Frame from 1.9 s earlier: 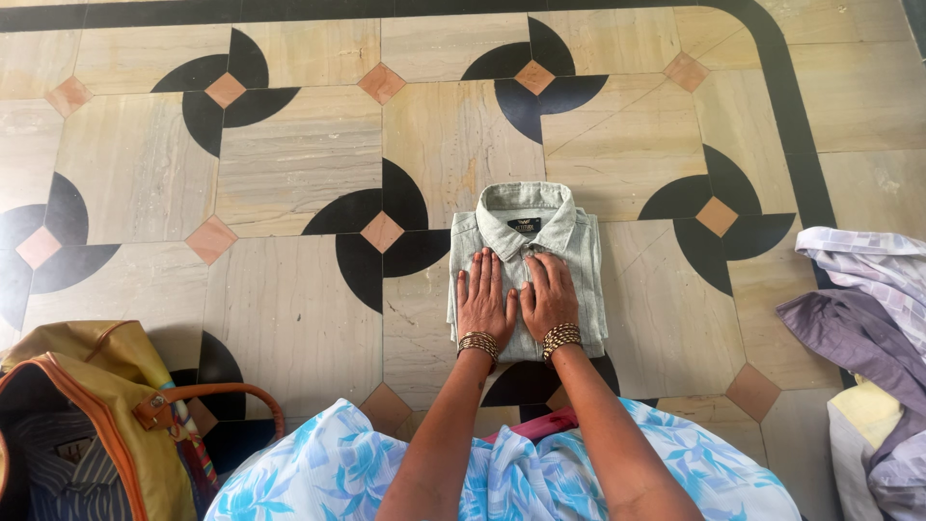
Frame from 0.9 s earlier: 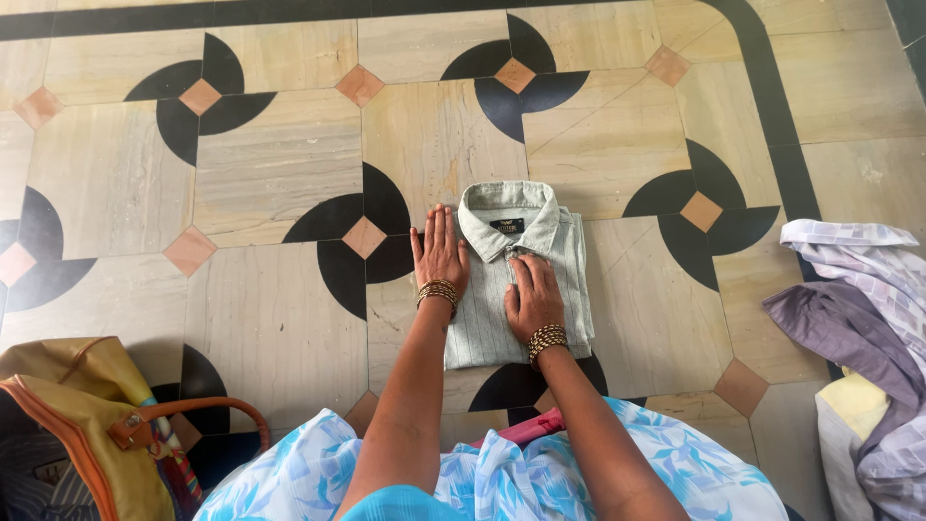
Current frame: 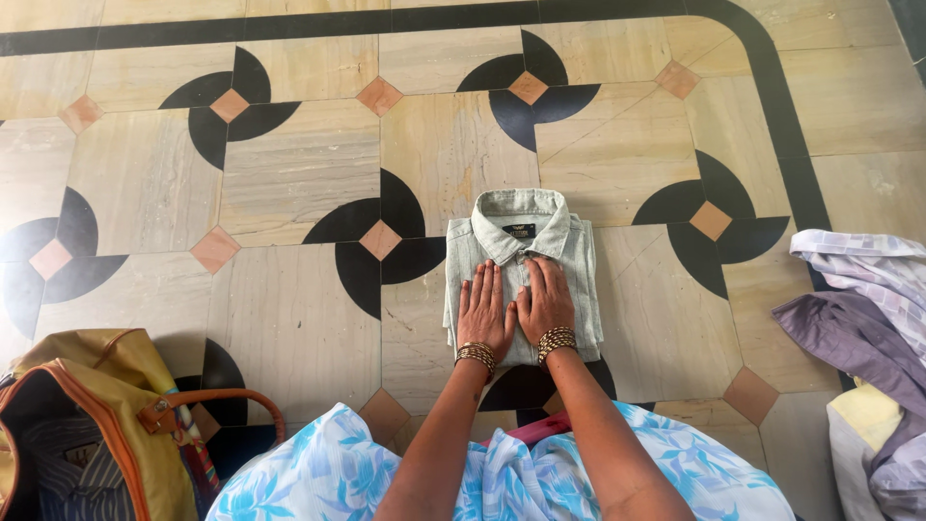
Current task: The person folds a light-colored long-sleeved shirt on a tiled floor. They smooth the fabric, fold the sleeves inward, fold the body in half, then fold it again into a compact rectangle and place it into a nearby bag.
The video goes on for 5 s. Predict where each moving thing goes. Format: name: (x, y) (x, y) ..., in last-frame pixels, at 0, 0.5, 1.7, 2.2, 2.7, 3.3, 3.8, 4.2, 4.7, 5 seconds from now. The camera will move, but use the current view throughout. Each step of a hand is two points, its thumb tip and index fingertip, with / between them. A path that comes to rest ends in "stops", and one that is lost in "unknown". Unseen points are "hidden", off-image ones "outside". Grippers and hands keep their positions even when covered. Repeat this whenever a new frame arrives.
right hand: (522, 288)/(530, 261) (528, 275)/(551, 247) (577, 253)/(607, 229) (513, 298)/(534, 266) (535, 284)/(557, 251) (535, 286)/(556, 253) (535, 286)/(555, 254) (537, 286)/(556, 254) stops

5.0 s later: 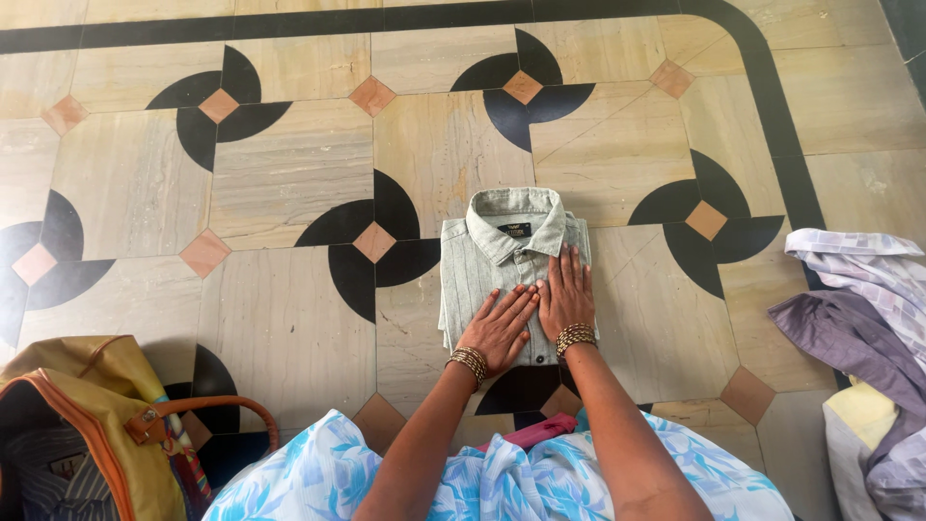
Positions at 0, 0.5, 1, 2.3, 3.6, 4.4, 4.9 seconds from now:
folded pale green collared shirt: (517, 281) (517, 281) (517, 281) (517, 281) (515, 302) (515, 303) (531, 299)
left hand: (527, 334)/(535, 296) (526, 335)/(536, 297) (525, 336)/(536, 298) (493, 376)/(482, 336) (463, 396)/(454, 369) (482, 383)/(456, 377) (486, 361)/(454, 342)
right hand: (541, 282)/(555, 252) (547, 254)/(569, 218) (564, 243)/(581, 210) (546, 333)/(564, 302) (553, 395)/(591, 338) (573, 287)/(620, 277) (597, 312)/(603, 301)

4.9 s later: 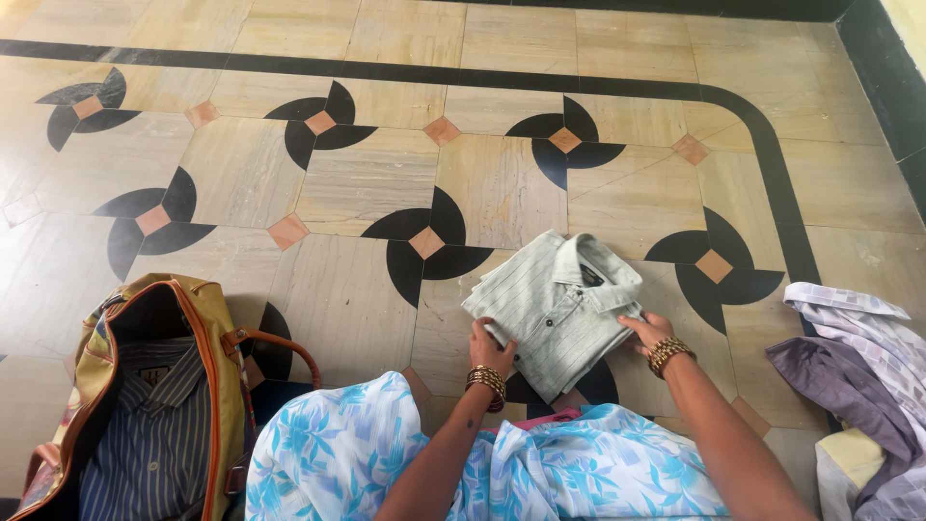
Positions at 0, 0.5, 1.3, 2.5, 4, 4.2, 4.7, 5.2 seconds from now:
folded pale green collared shirt: (557, 311) (590, 319) (594, 322) (585, 320) (670, 365) (670, 363) (755, 326) (737, 222)
yellow duffel bag with orange trim: (148, 399) (148, 399) (148, 399) (289, 303) (471, 302) (473, 298) (480, 291) (462, 299)
left hand: (515, 341)/(489, 321) (545, 336)/(527, 302) (258, 279)/(173, 241) (434, 265)/(438, 224) (506, 287)/(497, 282) (511, 238)/(505, 217) (502, 228)/(508, 210) (525, 260)/(532, 251)
right hand: (619, 316)/(624, 313) (640, 372)/(645, 372) (665, 351)/(662, 342) (643, 329)/(654, 333) (721, 381)/(735, 388) (724, 379)/(739, 388) (795, 335)/(807, 327) (838, 246)/(837, 233)

